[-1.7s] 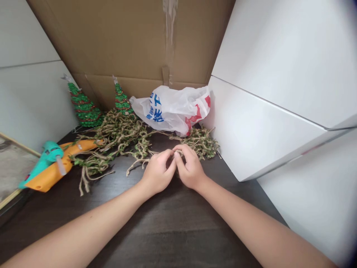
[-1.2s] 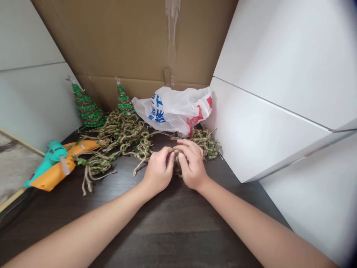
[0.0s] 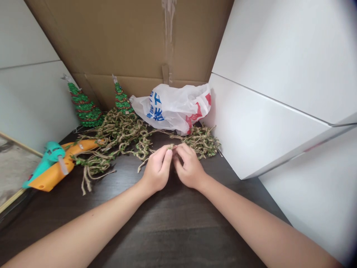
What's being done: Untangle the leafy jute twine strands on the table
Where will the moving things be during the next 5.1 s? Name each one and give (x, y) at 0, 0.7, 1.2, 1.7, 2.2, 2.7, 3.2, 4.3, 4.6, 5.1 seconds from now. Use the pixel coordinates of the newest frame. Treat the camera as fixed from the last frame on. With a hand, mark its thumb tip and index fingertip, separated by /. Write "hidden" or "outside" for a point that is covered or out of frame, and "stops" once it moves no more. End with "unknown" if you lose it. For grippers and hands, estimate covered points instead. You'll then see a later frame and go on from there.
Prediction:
leafy jute twine strand: (173, 151) (171, 151) (171, 152) (172, 152) (175, 155) (176, 155) (176, 154) (176, 156) (176, 160) (176, 161)
left hand: (171, 151)/(178, 150) (172, 151)/(175, 155) (171, 151)/(174, 154) (172, 152)/(174, 156) (174, 154)/(171, 165) (177, 155)/(172, 164) (176, 154)/(171, 165) (178, 157)/(175, 165) (180, 159)/(176, 167) (180, 159)/(177, 167)
right hand: (175, 157)/(171, 157) (174, 155)/(180, 162) (174, 155)/(171, 156) (176, 156)/(171, 160) (177, 159)/(179, 165) (178, 155)/(179, 162) (177, 156)/(180, 162) (178, 150)/(178, 159) stops

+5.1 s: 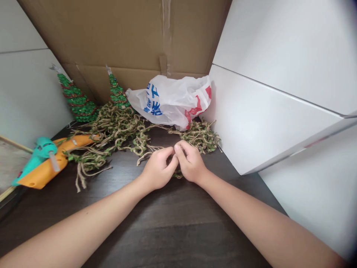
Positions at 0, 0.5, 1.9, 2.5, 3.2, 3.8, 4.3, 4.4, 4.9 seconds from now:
leafy jute twine strand: (175, 156) (175, 157) (177, 150) (179, 146) (175, 152) (174, 154) stops
left hand: (179, 154)/(175, 163) (179, 155)/(175, 164) (180, 157)/(179, 150) (177, 152)/(175, 160) (174, 153)/(176, 150) (174, 150)/(175, 150) (171, 147)/(171, 154) (172, 148)/(172, 154) (173, 147)/(174, 152)
right hand: (175, 147)/(176, 155) (176, 147)/(177, 156) (184, 142)/(180, 147) (190, 142)/(188, 138) (182, 145)/(176, 144) (180, 147)/(175, 148) (174, 148)/(178, 158) (174, 149)/(179, 161) (176, 148)/(175, 151)

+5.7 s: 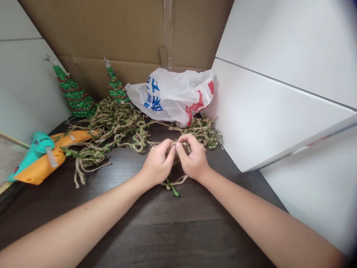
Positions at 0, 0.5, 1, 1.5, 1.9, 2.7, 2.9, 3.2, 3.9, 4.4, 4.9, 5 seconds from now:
right hand: (178, 144)/(178, 146) (177, 144)/(178, 145) (178, 146)/(173, 146) (176, 145)/(175, 149) (179, 143)/(180, 150) (179, 144)/(174, 138) (179, 146)/(171, 141) (181, 145)/(178, 147) (177, 146)/(188, 157) stops

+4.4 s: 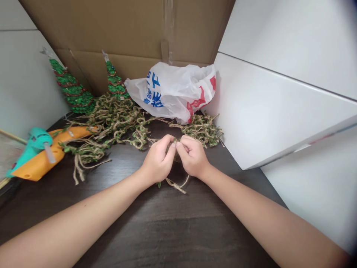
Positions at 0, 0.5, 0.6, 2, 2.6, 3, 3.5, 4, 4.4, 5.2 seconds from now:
left hand: (176, 144)/(177, 149) (175, 144)/(177, 149) (175, 144)/(177, 149) (178, 149)/(181, 135) (176, 149)/(179, 134) (174, 148)/(175, 149) (175, 147)/(177, 146) (174, 149)/(178, 146) (175, 150)/(178, 147) (177, 153)/(178, 151)
right hand: (178, 143)/(189, 154) (177, 144)/(187, 154) (176, 144)/(187, 154) (178, 138)/(179, 146) (182, 136)/(182, 146) (179, 139)/(178, 143) (177, 139)/(174, 140) (175, 143)/(172, 145) (175, 145)/(173, 146) (176, 146)/(177, 149)

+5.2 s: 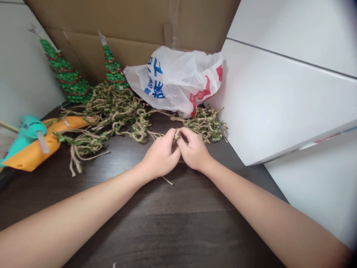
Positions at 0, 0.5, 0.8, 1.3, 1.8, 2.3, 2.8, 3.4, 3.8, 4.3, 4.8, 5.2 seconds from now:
leafy jute twine strand: (177, 137) (177, 136) (178, 136) (178, 136) (178, 136) (177, 136) (179, 136) (183, 142) (181, 142) (177, 142) (175, 137) (178, 133)
left hand: (178, 146)/(180, 144) (178, 146)/(182, 142) (178, 146)/(182, 141) (178, 146)/(182, 141) (178, 146)/(182, 140) (178, 146)/(182, 140) (179, 147)/(183, 141) (176, 148)/(183, 141) (173, 148)/(178, 151) (176, 148)/(176, 135) (175, 140)/(175, 144) (175, 139)/(180, 139)
right hand: (178, 139)/(179, 142) (178, 139)/(178, 141) (178, 139)/(178, 141) (178, 139)/(179, 140) (178, 139)/(178, 140) (178, 139)/(176, 136) (179, 140)/(179, 140) (183, 141)/(174, 135) (188, 136)/(181, 140) (184, 137)/(179, 139) (180, 136)/(174, 131) (178, 138)/(173, 139)

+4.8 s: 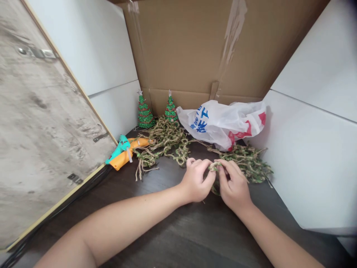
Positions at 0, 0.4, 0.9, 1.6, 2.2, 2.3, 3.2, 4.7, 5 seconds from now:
left hand: (215, 171)/(214, 175) (215, 171)/(219, 171) (213, 169)/(217, 170) (218, 176)/(223, 174) (210, 168)/(218, 167) (210, 168)/(217, 168) (215, 176)/(210, 183) (213, 169)/(214, 169) (215, 169)/(214, 173)
right hand: (219, 169)/(214, 163) (217, 170)/(212, 170) (218, 170)/(218, 175) (218, 169)/(214, 168) (220, 172)/(215, 176) (219, 173)/(216, 178) (217, 172)/(213, 164) (218, 173)/(217, 175) (219, 171)/(218, 175)

